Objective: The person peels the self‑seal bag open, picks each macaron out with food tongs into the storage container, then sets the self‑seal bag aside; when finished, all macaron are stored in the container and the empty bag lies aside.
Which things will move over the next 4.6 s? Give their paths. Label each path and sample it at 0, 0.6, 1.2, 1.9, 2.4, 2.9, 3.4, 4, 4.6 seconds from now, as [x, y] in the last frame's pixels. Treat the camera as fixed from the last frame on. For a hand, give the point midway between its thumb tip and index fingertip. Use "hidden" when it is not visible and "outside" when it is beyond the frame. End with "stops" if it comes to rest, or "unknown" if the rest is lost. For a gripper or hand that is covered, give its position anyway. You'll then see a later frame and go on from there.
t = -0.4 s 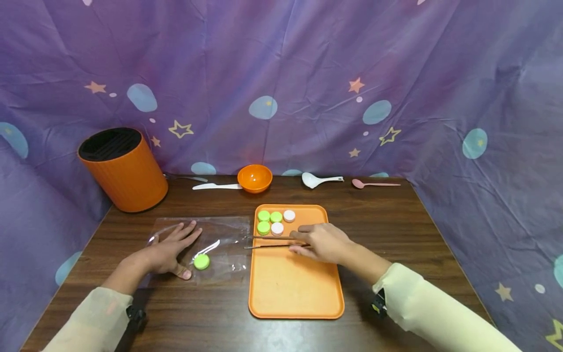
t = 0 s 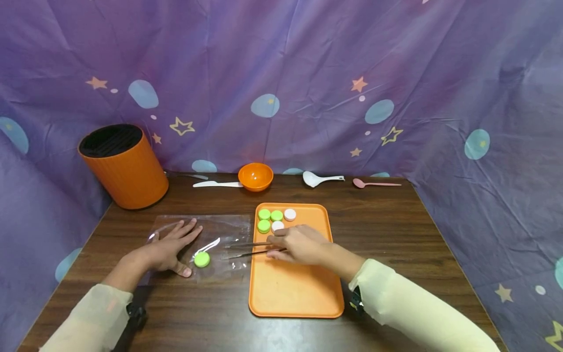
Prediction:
brown food tongs: [260, 248] [238, 255] [244, 253] [282, 238] [313, 231] [325, 231] [325, 233] [330, 230] [370, 228]
green macaron: [202, 259] [202, 259] [210, 256] [247, 236] [278, 226] [292, 224] stops
right hand: [277, 250] [260, 253] [266, 250] [302, 239] [332, 235] [341, 235] [339, 236] [348, 236] [383, 235]

